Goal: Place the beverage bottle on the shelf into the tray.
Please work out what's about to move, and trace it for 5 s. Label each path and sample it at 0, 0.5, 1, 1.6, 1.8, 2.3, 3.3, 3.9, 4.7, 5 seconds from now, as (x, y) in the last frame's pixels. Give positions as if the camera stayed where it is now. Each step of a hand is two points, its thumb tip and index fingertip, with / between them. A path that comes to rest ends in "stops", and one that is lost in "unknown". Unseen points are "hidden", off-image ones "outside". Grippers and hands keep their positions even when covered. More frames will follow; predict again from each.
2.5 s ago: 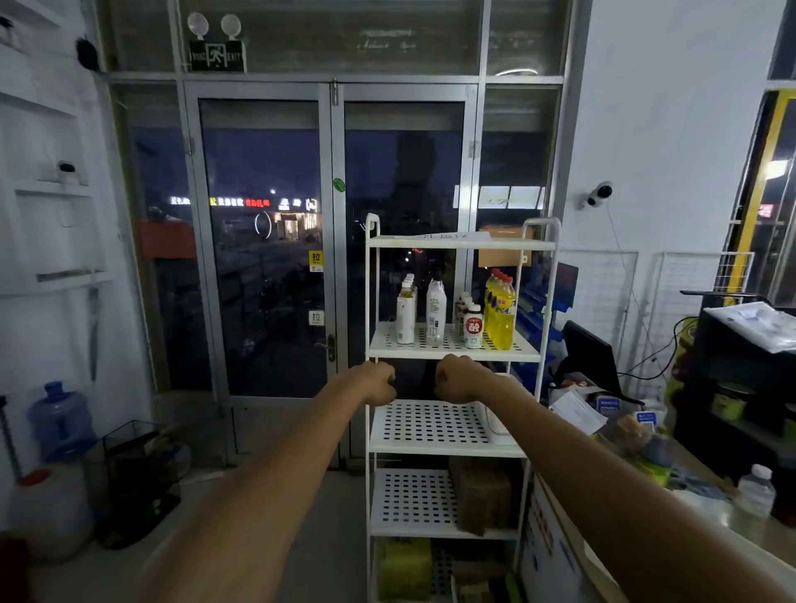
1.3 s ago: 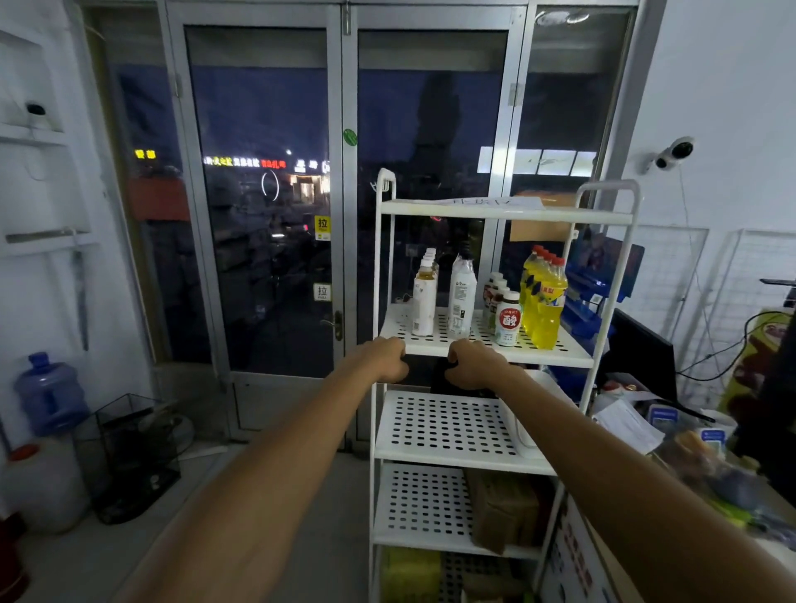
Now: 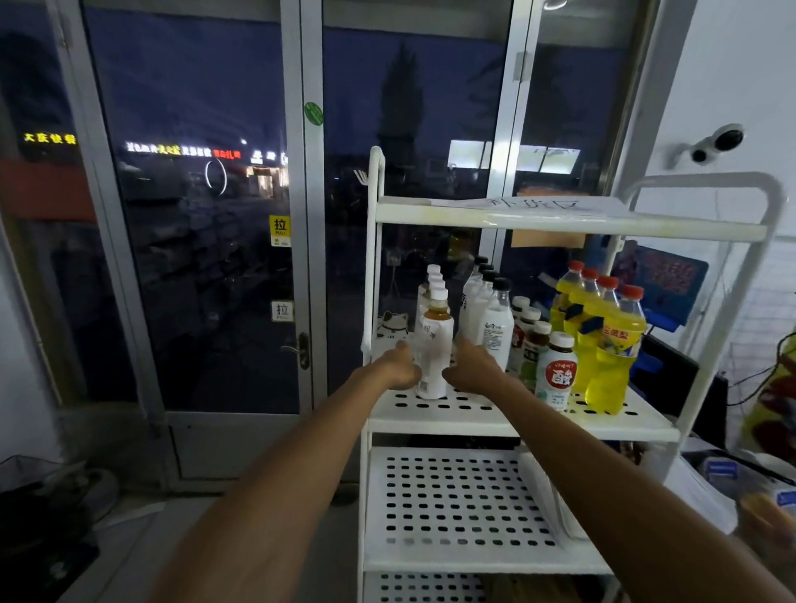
white-label tea bottle: (435, 347) (435, 345) (445, 354) (450, 358) (451, 359) (490, 378) outside outside outside outside
white-label tea bottle: (429, 317) (429, 317) (430, 325) (430, 330) (425, 333) (426, 337) (646, 446) outside outside outside
left hand: (409, 372)/(397, 340) (417, 362)/(398, 339) (444, 327)/(426, 313) (449, 330)/(424, 325) (450, 337)/(423, 325) (445, 355)/(416, 330) (685, 469)/(627, 425) outside outside outside
right hand: (444, 373)/(450, 345) (414, 338)/(442, 316) (422, 344)/(453, 325) (424, 356)/(460, 333) (426, 365)/(461, 345) (461, 384)/(498, 359) (746, 519)/outside outside outside outside

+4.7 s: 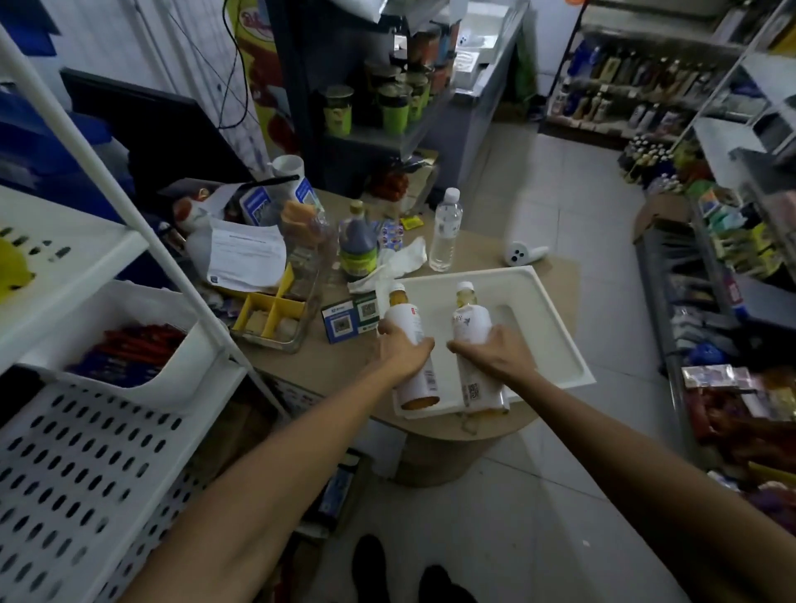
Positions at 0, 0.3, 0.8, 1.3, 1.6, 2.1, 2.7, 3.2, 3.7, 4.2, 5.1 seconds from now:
white-label tea bottle: (476, 351) (475, 331) (459, 348) (451, 354) (437, 360) (441, 354) stops
left hand: (431, 337)/(382, 319) (438, 341)/(390, 319) (432, 348)/(399, 309) (418, 357)/(390, 325) (422, 347)/(405, 335) (399, 354)/(389, 343) (180, 485)/(174, 479) outside outside outside unknown
right hand: (445, 339)/(473, 344) (448, 309)/(473, 326) (435, 337)/(460, 335) (429, 345)/(453, 343) (426, 358)/(442, 352) (426, 353)/(435, 346) (218, 479)/(220, 456) outside outside unknown

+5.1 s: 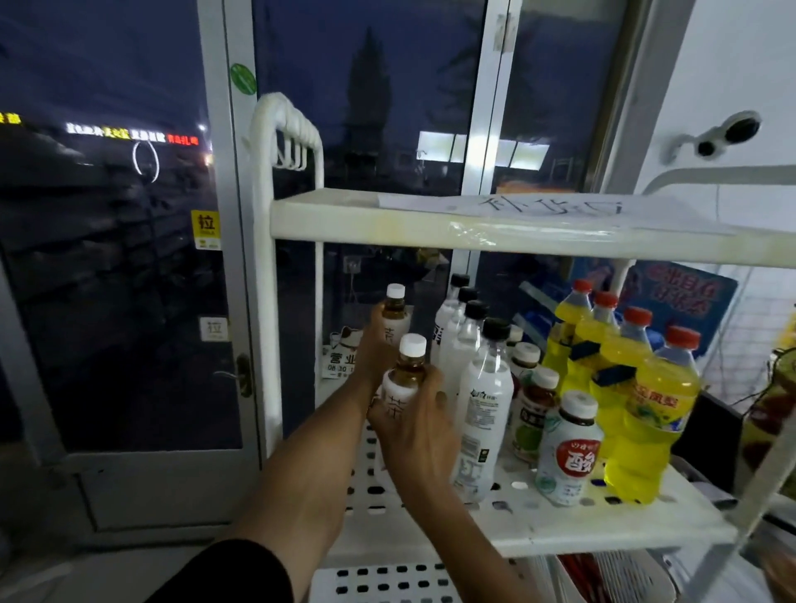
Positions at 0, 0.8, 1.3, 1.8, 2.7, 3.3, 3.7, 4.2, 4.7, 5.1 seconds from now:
white-label tea bottle: (404, 404) (424, 474) (513, 588) outside outside outside outside outside outside outside
white-label tea bottle: (393, 333) (381, 420) (401, 516) outside outside outside outside outside stops
left hand: (416, 319)/(397, 314) (415, 397)/(376, 370) (434, 506)/(376, 426) outside outside outside outside outside outside outside
right hand: (375, 401)/(419, 368) (386, 485)/(440, 412) (462, 590)/(537, 513) outside outside outside outside outside outside outside

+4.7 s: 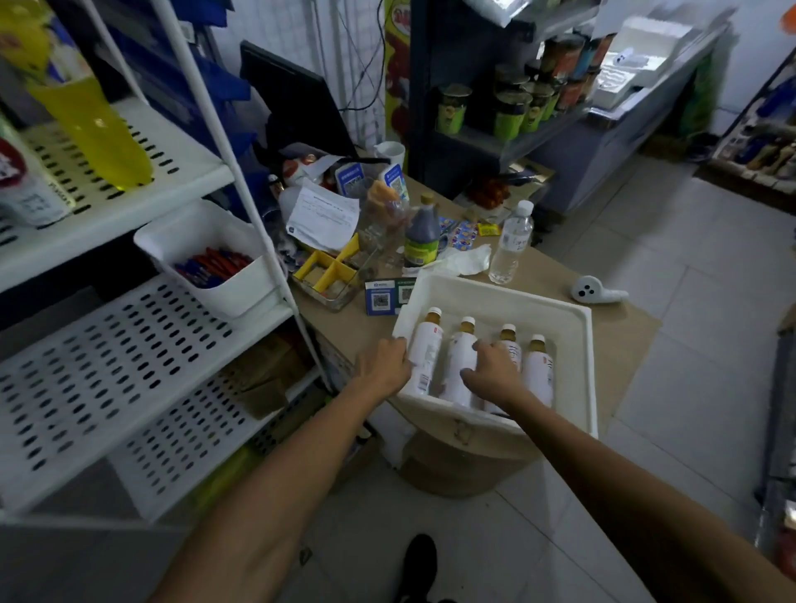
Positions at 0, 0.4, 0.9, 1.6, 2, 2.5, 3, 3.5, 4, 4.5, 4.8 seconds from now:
black-capped Sprite bottle: outside outside outside outside outside outside (143, 317) (435, 390) (483, 345) (482, 354) (487, 354)
black-capped Sprite bottle: outside outside outside outside outside outside outside (326, 337) (429, 336) (445, 339) (443, 338)
left hand: (409, 355)/(400, 351) (242, 380)/(234, 380) outside outside outside outside (7, 247)/outside (366, 332)/(326, 265) (458, 321)/(434, 280) (464, 337)/(453, 309) (455, 332)/(448, 310)
right hand: (459, 369)/(470, 348) (274, 381)/(285, 345) outside outside outside outside (88, 321)/(149, 243) (399, 367)/(456, 341) (457, 335)/(499, 324) (460, 339)/(496, 336) (472, 351)/(487, 350)

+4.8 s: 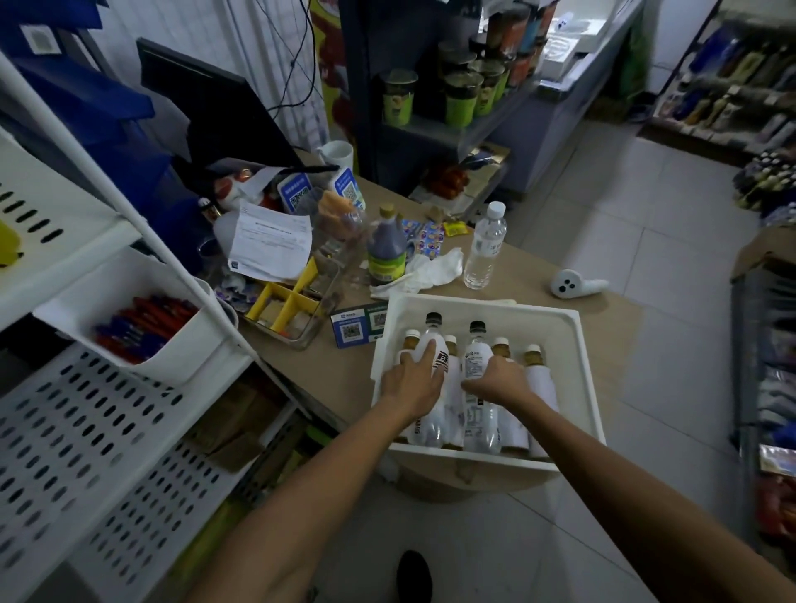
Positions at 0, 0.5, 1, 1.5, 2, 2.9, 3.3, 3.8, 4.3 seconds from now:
black-capped Sprite bottle: (430, 380) (419, 403) stops
black-capped Sprite bottle: hidden hidden hidden hidden hidden hidden outside (428, 509) (496, 387)
black-capped Sprite bottle: outside outside outside outside outside outside outside (246, 404) (404, 377)
left hand: (441, 365)/(429, 338) (309, 380)/(308, 370) outside outside outside outside outside (306, 385)/(245, 351) (434, 364)/(408, 319)
right hand: (462, 383)/(479, 379) (375, 409)/(393, 401) outside outside outside outside outside (386, 422)/(452, 376) (464, 361)/(510, 353)

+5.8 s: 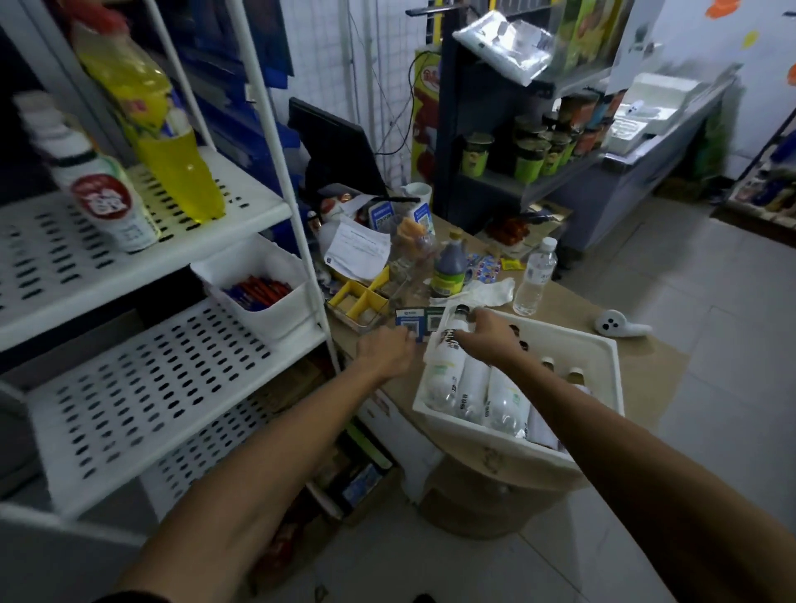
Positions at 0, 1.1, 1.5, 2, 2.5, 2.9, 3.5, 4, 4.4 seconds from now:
small white bottle with red logo: (102, 193) (102, 193) (96, 193) (122, 214) (251, 293) (435, 365) (606, 379) (591, 342) (592, 346)
small brown bottle with green label: (65, 178) (65, 178) (69, 178) (88, 190) (178, 241) (366, 309) (525, 335) (554, 339) (558, 342)
left hand: (412, 330)/(402, 338) outside (54, 184)/(28, 147) (103, 191)/(47, 151) (181, 251)/(143, 206) (375, 318)/(352, 277) (546, 338)/(518, 303) (576, 339)/(555, 320) (580, 341)/(563, 326)
right hand: (452, 330)/(465, 325) (78, 224)/(121, 175) (48, 211)/(102, 172) (81, 229)/(117, 188) (207, 300)/(261, 268) (395, 362)/(455, 343) (581, 364)/(622, 362) (576, 333)/(601, 325) (575, 333)/(600, 330)

